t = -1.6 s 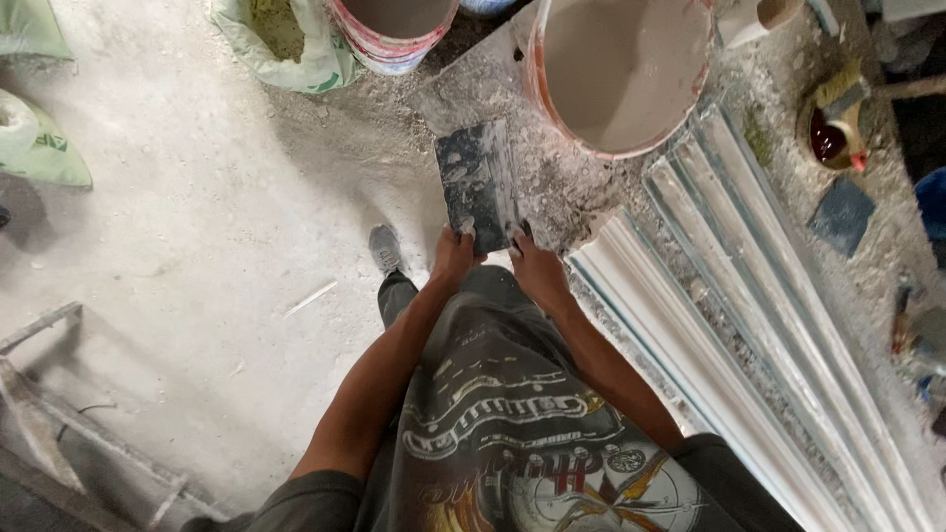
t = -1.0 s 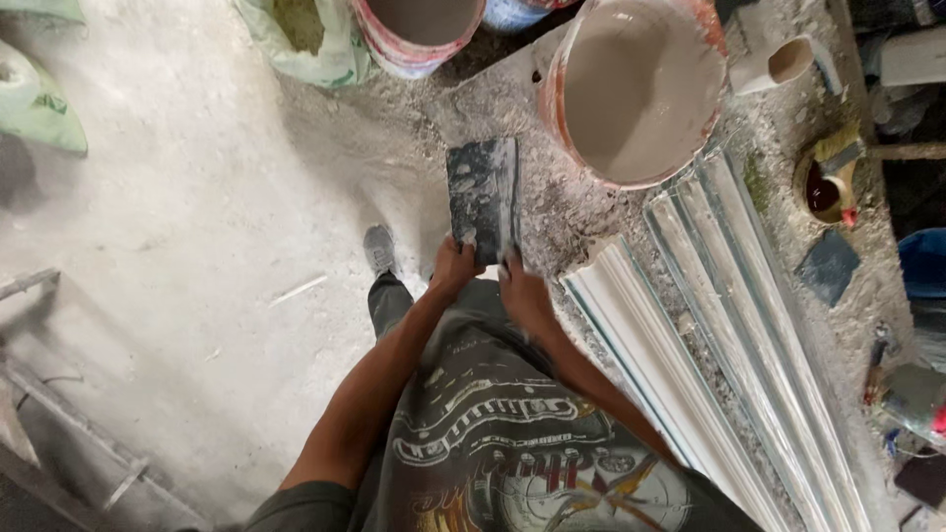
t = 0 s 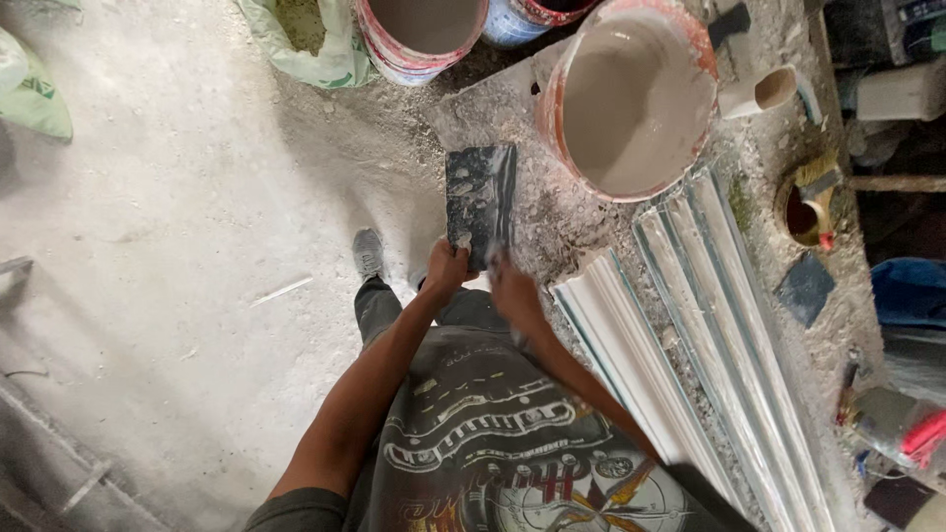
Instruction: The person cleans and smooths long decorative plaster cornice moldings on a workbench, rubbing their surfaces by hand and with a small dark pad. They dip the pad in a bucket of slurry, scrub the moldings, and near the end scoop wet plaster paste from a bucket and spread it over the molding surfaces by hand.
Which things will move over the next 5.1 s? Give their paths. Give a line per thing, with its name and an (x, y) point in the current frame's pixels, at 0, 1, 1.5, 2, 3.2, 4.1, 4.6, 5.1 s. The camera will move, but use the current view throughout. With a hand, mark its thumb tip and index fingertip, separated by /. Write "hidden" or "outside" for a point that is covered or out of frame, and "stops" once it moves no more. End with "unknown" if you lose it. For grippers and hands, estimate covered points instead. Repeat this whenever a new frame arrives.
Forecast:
dark rectangular scraper plate: (480, 205) (482, 200) (481, 200) (433, 197) (489, 231) stops
small dark scrub pad: (495, 263) (476, 250) (463, 240) (510, 243) hidden hidden hidden hidden
left hand: (475, 232)/(475, 237) (471, 236)/(468, 238) (470, 232)/(466, 238) (437, 254)/(445, 238) (469, 250)/(461, 261) stops
right hand: (477, 239)/(496, 201) (462, 239)/(466, 206) (444, 230)/(450, 205) (472, 238)/(536, 188) (464, 203)/(482, 171) (483, 230)/(499, 193) (505, 219)/(524, 191) (505, 228)/(524, 202)

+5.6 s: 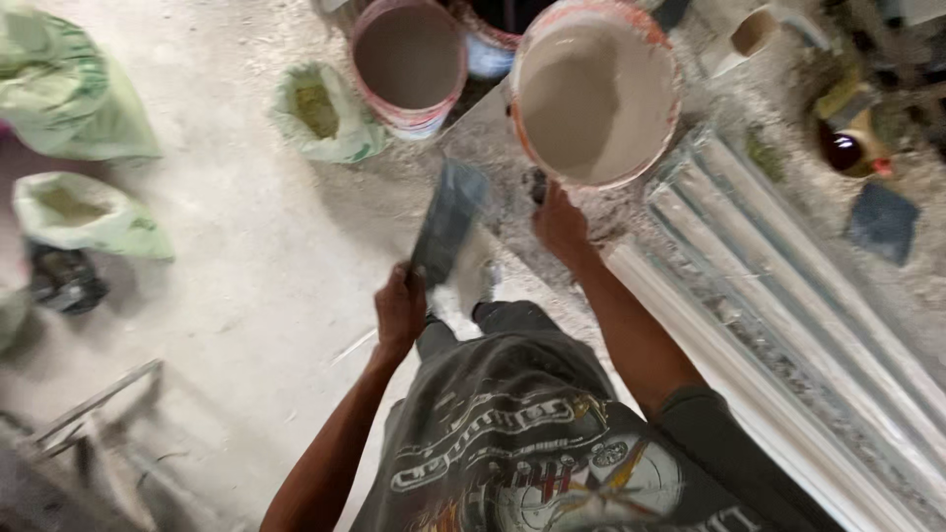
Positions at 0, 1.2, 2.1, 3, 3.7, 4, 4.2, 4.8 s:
dark rectangular scraper plate: (448, 223) (501, 304) (692, 160) (750, 241) (896, 384) (942, 446) outside outside
small dark scrub pad: (540, 188) (559, 213) stops
left hand: (420, 265)/(418, 261) (490, 316)/(493, 271) (676, 197)/(659, 164) (769, 259)/(737, 243) (905, 410)/(880, 390) outside/(925, 433) outside outside
right hand: (529, 199)/(547, 159) (528, 309)/(523, 298) (695, 173)/(734, 150) (772, 256)/(774, 242) (919, 400)/(907, 382) outside outside outside

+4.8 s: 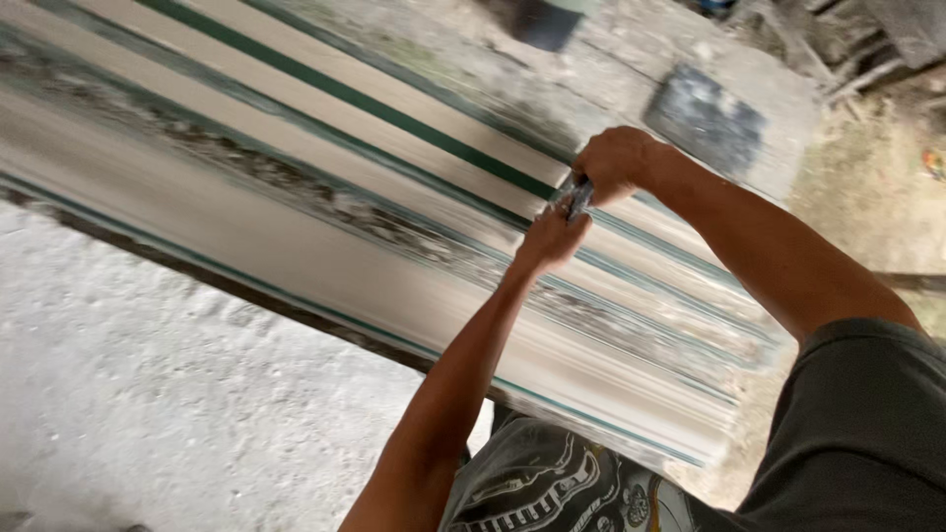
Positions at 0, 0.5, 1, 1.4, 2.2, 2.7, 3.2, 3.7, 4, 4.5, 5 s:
dark rectangular scraper plate: (572, 197) (716, 275) (797, 373) (648, 354) (654, 353) (376, 245) outside outside outside outside outside
left hand: (584, 218)/(575, 208) (741, 309)/(707, 274) (775, 397)/(782, 365) (622, 370)/(651, 353) (630, 360)/(644, 340) (356, 286)/(351, 256) outside outside outside outside outside
right hand: (590, 200)/(591, 187) (750, 290)/(744, 277) (800, 389)/(807, 391) (639, 382)/(652, 347) (657, 369)/(650, 347) (400, 270)/(381, 233) outside outside outside outside outside

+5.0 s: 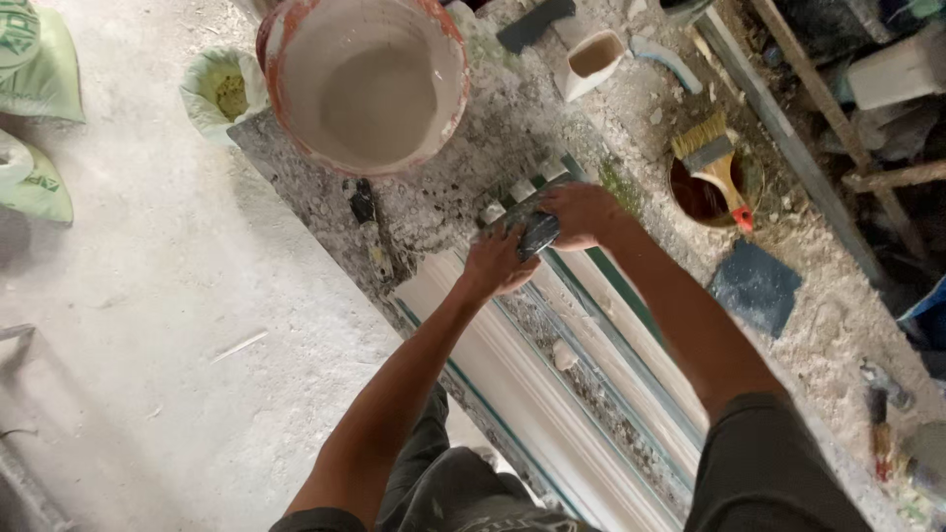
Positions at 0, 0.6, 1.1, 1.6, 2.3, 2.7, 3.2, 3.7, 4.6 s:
dark rectangular scraper plate: (534, 229) (632, 358) (740, 500) outside outside outside outside outside outside
left hand: (541, 260)/(521, 219) (643, 388)/(630, 350) (749, 526)/(721, 476) outside outside outside outside outside outside
right hand: (545, 239)/(538, 215) (654, 375)/(657, 362) (769, 520)/(766, 506) outside outside outside outside outside outside

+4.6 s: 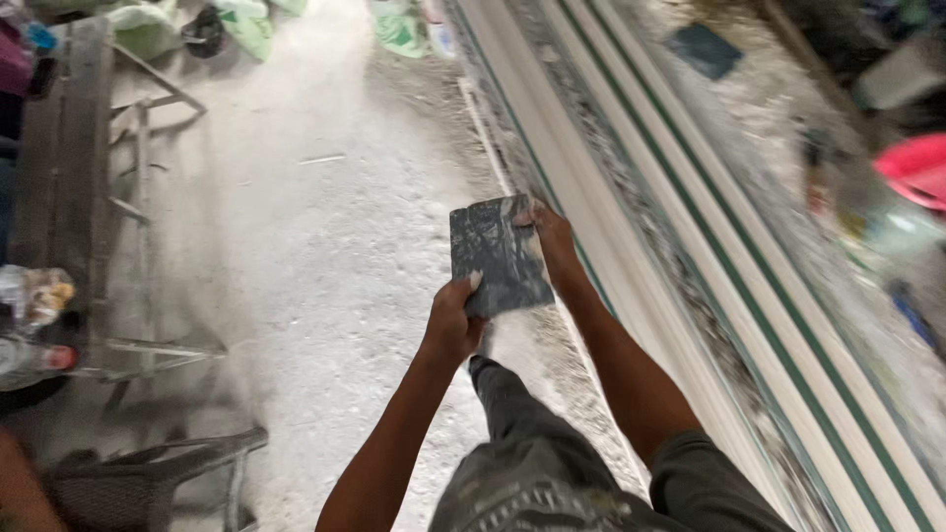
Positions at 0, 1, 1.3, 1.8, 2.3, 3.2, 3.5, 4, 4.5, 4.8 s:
dark rectangular scraper plate: (501, 256) outside outside outside outside outside outside outside outside outside
left hand: (469, 275)/(481, 275) (348, 13)/(358, 22) outside outside outside outside outside outside outside outside
right hand: (527, 188)/(510, 208) outside outside outside outside outside outside (434, 11)/(448, 2) (433, 2)/(453, 7) (447, 12)/(466, 21)

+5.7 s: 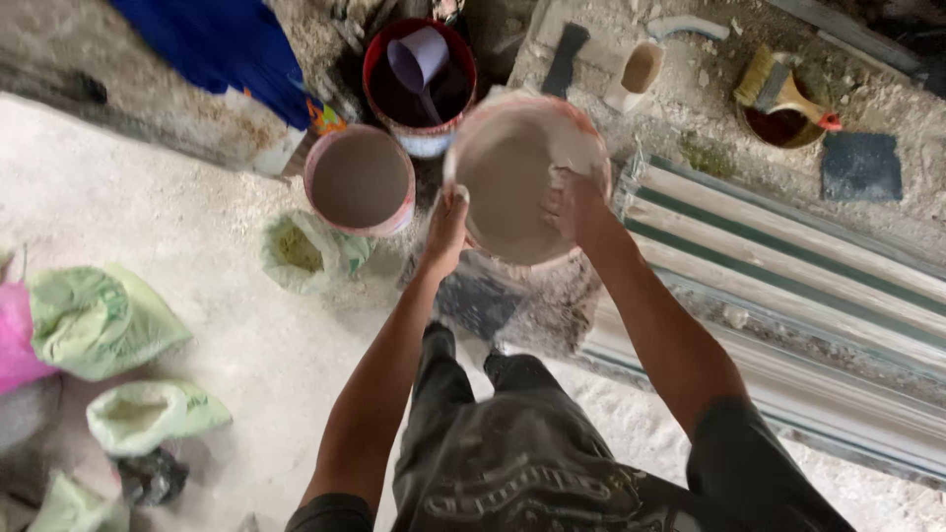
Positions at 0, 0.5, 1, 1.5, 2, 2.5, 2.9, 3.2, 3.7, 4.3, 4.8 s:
left hand: (471, 182)/(473, 173) (499, 139)/(499, 143) (493, 161)/(487, 177) (483, 165)/(484, 167) (479, 167)/(477, 176) (485, 168)/(484, 179) (487, 168)/(490, 162) (492, 168)/(488, 169) (493, 166)/(499, 159) (502, 160)/(503, 160) (503, 152)/(508, 176)
right hand: (546, 170)/(540, 169) (473, 208)/(476, 210) (496, 212)/(501, 210) (484, 208)/(489, 208) (481, 218)/(487, 217) (486, 233)/(492, 232) (488, 218)/(494, 218) (533, 211)/(540, 213) (558, 222)/(561, 222) (557, 183)/(560, 184) (536, 181)/(540, 181)

